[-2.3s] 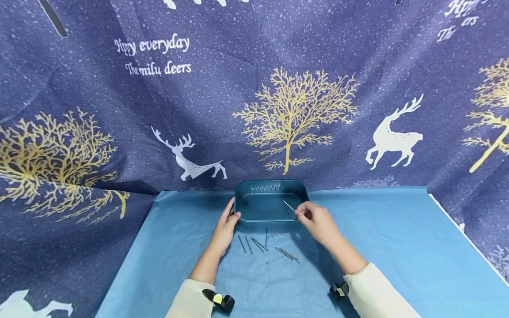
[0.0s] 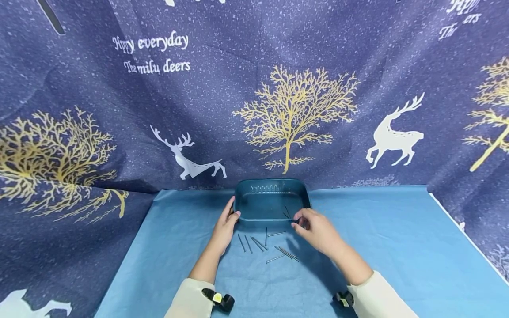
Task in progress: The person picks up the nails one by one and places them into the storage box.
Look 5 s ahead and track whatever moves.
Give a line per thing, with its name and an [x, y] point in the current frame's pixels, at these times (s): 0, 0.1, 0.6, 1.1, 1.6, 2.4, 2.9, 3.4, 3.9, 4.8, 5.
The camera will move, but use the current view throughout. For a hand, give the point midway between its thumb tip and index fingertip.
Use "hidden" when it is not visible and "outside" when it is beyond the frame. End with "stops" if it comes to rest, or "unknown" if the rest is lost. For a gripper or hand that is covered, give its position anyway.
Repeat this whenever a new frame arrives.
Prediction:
metal nail: [288, 253] [288, 253] [288, 253] [288, 253] [288, 253] [288, 253] [284, 251] [284, 253] [286, 247] [293, 211] [296, 204]
right hand: [293, 225] [292, 228] [290, 241] [291, 249] [293, 251] [291, 253] [290, 256] [289, 257] [288, 252] [293, 217] [296, 211]

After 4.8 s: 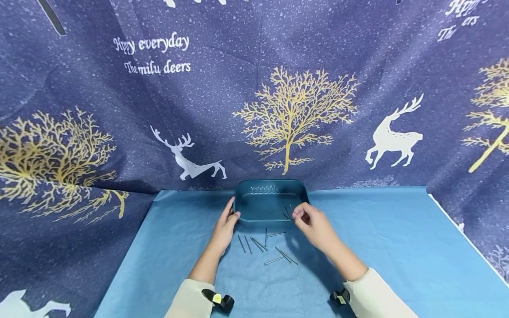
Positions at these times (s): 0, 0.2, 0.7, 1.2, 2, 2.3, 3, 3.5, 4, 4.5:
metal nail: [293, 212] [295, 205] [296, 199] [295, 201] [277, 215] stops
right hand: [293, 218] [296, 212] [296, 206] [296, 205] [293, 203] [292, 207] [288, 224] [284, 240] [284, 251] [285, 259]

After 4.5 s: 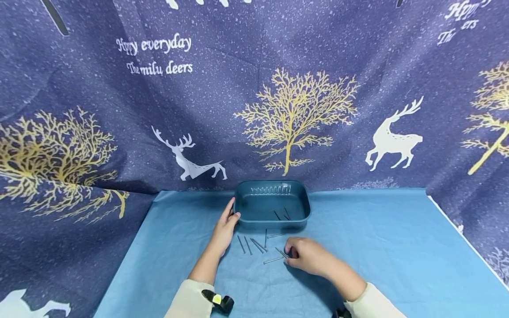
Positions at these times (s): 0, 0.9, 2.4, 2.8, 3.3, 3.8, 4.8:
metal nail: [282, 254] [279, 255] [283, 235] [288, 221] [294, 209] [294, 206] [292, 216]
right hand: [285, 260] [287, 262] [287, 239] [290, 224] [295, 208] [295, 204] [294, 202]

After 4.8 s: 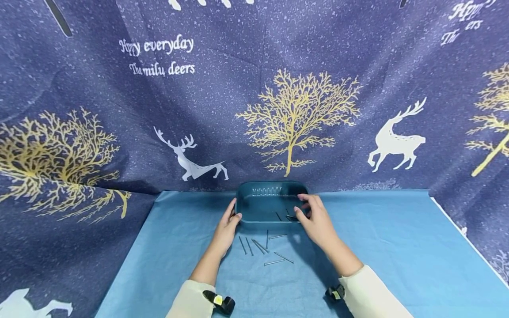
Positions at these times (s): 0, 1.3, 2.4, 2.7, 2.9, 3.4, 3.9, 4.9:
metal nail: [278, 236] [278, 236] [276, 237] [277, 242] [277, 246] [278, 245] [277, 247] [278, 230]
right hand: [296, 203] [281, 233] [279, 243] [282, 247] [284, 248] [286, 248] [286, 250] [281, 237]

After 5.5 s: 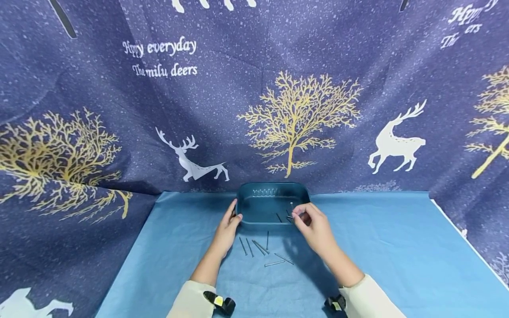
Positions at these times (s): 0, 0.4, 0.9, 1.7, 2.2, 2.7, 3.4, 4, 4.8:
right hand: [292, 216] [298, 209] [300, 204] [299, 204] [293, 212] [281, 225] [271, 243] [269, 247] [268, 249]

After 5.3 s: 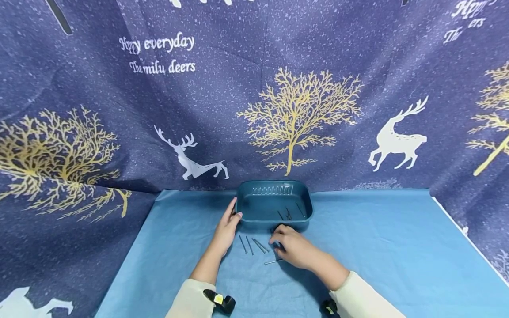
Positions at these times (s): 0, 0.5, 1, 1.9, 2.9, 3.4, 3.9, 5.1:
metal nail: [272, 243] [277, 244] [274, 239] [270, 233] [284, 207] stops
right hand: [271, 248] [278, 246] [282, 245] [278, 240] [292, 209] [292, 203] [292, 206] [282, 235]

